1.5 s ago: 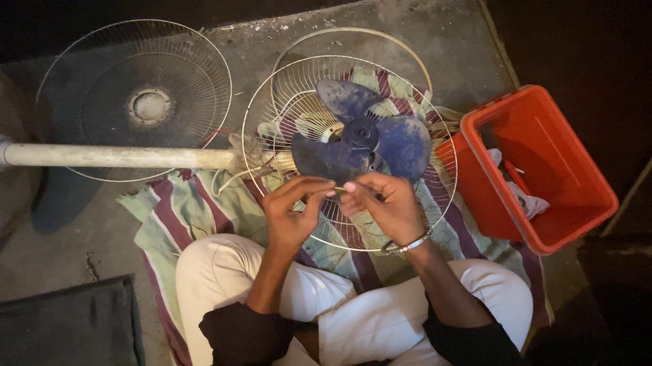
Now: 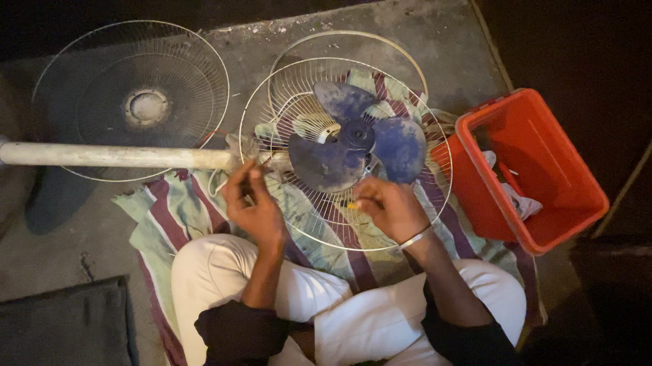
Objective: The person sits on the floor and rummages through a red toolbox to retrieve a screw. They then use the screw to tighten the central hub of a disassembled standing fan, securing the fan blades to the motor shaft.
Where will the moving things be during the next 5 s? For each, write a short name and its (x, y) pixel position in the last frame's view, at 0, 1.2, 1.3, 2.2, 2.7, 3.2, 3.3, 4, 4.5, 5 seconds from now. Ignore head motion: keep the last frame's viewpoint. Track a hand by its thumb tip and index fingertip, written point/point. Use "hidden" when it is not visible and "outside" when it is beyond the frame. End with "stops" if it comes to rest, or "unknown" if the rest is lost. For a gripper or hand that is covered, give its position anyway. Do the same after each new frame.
left hand: (257, 169)/(252, 161) (293, 194)/(306, 180) (296, 193)/(305, 180) (295, 186)/(306, 183) (301, 190)/(309, 188) (301, 191)/(311, 188) (302, 190)/(314, 187) (299, 188)/(312, 186) (302, 188)/(317, 183) (294, 190)/(309, 177)
right hand: (356, 205)/(355, 196) (346, 208)/(343, 172) (344, 207)/(342, 177) (354, 179)/(340, 160) (347, 175)/(340, 168) (348, 177)/(343, 168) (349, 179)/(342, 169) (352, 183)/(343, 175) (350, 176)/(341, 169) (343, 173)/(335, 162)

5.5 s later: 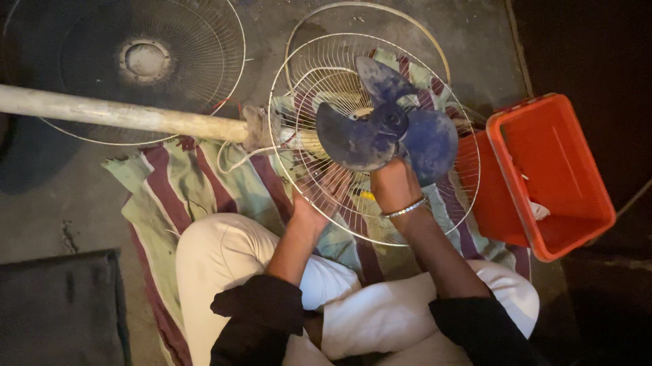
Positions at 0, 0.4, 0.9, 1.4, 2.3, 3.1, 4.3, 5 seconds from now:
right hand: (380, 172)/(376, 168) (382, 172)/(373, 161) (377, 168)/(377, 169) (371, 160)/(372, 156) (370, 170)/(368, 162) (371, 179)/(370, 173) (417, 155)/(419, 149) (389, 167)/(390, 160)

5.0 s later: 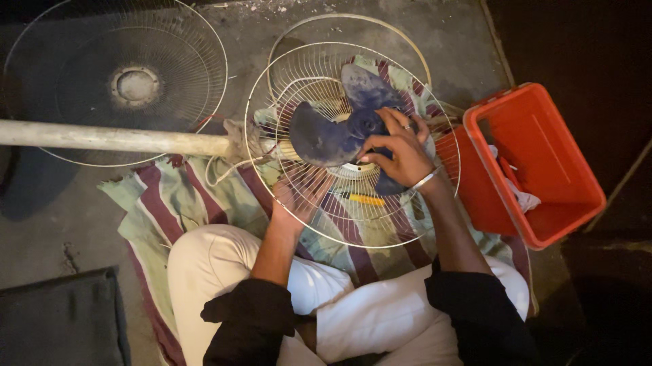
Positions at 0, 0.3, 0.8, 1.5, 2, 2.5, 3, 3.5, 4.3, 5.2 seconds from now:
left hand: (295, 168)/(308, 161) (294, 167)/(306, 161) (293, 166)/(306, 157) (293, 168)/(304, 161) (287, 173)/(300, 158) (285, 169)/(297, 158) (283, 170)/(300, 156) (285, 173)/(296, 162) (282, 163)/(295, 156) (283, 167)/(294, 157)
right hand: (364, 162)/(364, 155) (362, 162)/(364, 154) (365, 166)/(369, 157) (367, 159)/(369, 151) (361, 153)/(363, 146) (354, 163)/(350, 159) (350, 169)/(348, 166) (345, 167)/(339, 162) (342, 166)/(341, 164) (337, 173)/(332, 162)

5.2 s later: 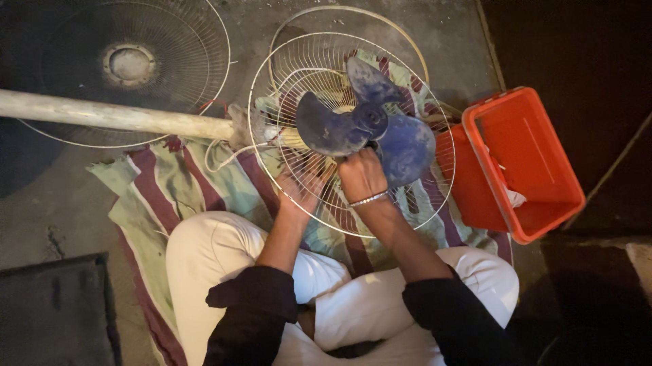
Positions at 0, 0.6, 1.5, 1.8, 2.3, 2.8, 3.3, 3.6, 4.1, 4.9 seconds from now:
left hand: (291, 158)/(303, 149) (297, 165)/(305, 153) (302, 164)/(318, 162) (303, 164)/(312, 164) (304, 163)/(314, 164) (301, 164)/(311, 164) (303, 166)/(313, 166) (300, 165)/(311, 167) (306, 162)/(313, 163) (307, 162)/(319, 170)
right hand: (348, 166)/(343, 155) (374, 167)/(370, 161) (371, 166)/(365, 160) (373, 165)/(368, 162) (372, 164)/(367, 160) (373, 165)/(367, 162) (366, 159)/(363, 156) (363, 162)/(361, 161) stops

